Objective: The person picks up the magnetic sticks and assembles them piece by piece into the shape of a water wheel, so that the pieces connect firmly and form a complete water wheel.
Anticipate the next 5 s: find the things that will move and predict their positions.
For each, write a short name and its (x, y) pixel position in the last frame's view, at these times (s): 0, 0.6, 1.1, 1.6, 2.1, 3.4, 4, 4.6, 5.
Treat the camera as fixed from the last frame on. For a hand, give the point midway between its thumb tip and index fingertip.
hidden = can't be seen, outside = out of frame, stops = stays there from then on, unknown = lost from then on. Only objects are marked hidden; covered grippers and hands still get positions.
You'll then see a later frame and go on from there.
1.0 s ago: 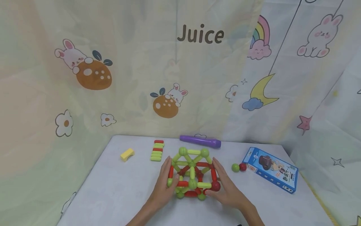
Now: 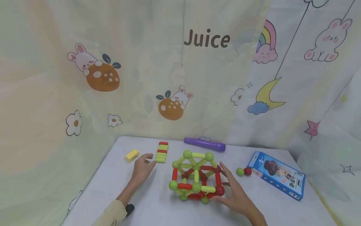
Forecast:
light green magnetic stick: (160, 161) (161, 161) (162, 165) (188, 176) (193, 180) stops
light green magnetic stick: (161, 158) (161, 158) (161, 158) (161, 158) (161, 158) (161, 158) (163, 162) (182, 164) (186, 162)
left hand: (156, 160) (157, 163) (159, 167) (186, 174) (193, 178) (158, 159) (161, 165) (182, 168) (188, 168)

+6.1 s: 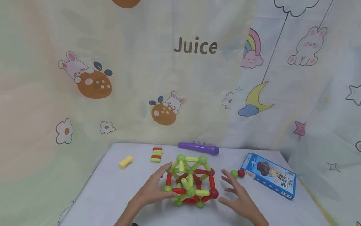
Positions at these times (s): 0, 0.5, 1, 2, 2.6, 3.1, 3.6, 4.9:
red magnetic ball: (241, 173) (241, 172) (242, 175) (181, 178) stops
light green magnetic stick: (156, 160) (156, 160) (156, 160) (156, 160) (156, 160) (156, 160) (156, 160) (158, 168)
right hand: (220, 183) (241, 175) (243, 178) (183, 180) (182, 180) (183, 180) (207, 188) (210, 194)

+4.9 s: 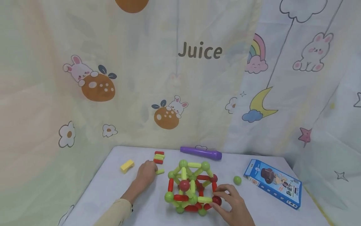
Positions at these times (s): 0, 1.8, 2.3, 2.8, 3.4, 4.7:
light green magnetic stick: (160, 172) hidden outside outside (201, 192) (200, 192)
left hand: (156, 173) (178, 185) stops
right hand: (213, 201) outside outside outside (199, 193) (205, 188)

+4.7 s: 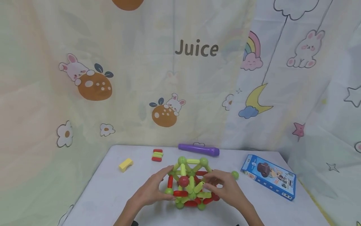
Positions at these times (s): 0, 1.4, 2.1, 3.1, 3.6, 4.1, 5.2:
red magnetic stick: (156, 159) (157, 160) (158, 167) (171, 219) hidden hidden hidden
left hand: (176, 183) (157, 160) (155, 170) (171, 223) outside (193, 219) (174, 189)
right hand: (204, 184) (210, 183) (214, 188) (214, 188) (215, 188) (215, 188) (214, 215)

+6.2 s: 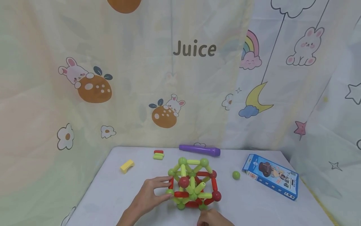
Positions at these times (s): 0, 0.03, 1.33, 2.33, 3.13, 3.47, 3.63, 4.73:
green magnetic ball: (236, 175) (236, 175) hidden hidden (236, 176) (222, 176) (215, 183) (207, 183)
right hand: outside outside (213, 175) (221, 168) (238, 176) (225, 176) (218, 182) (210, 183)

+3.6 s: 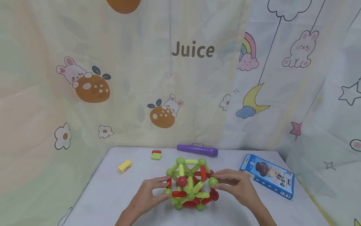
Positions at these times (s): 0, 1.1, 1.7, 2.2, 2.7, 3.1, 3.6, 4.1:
green magnetic ball: (213, 182) (205, 183) stops
right hand: (216, 181) (208, 183) (207, 180) (206, 179) (206, 179) (206, 179) (205, 182) (214, 178)

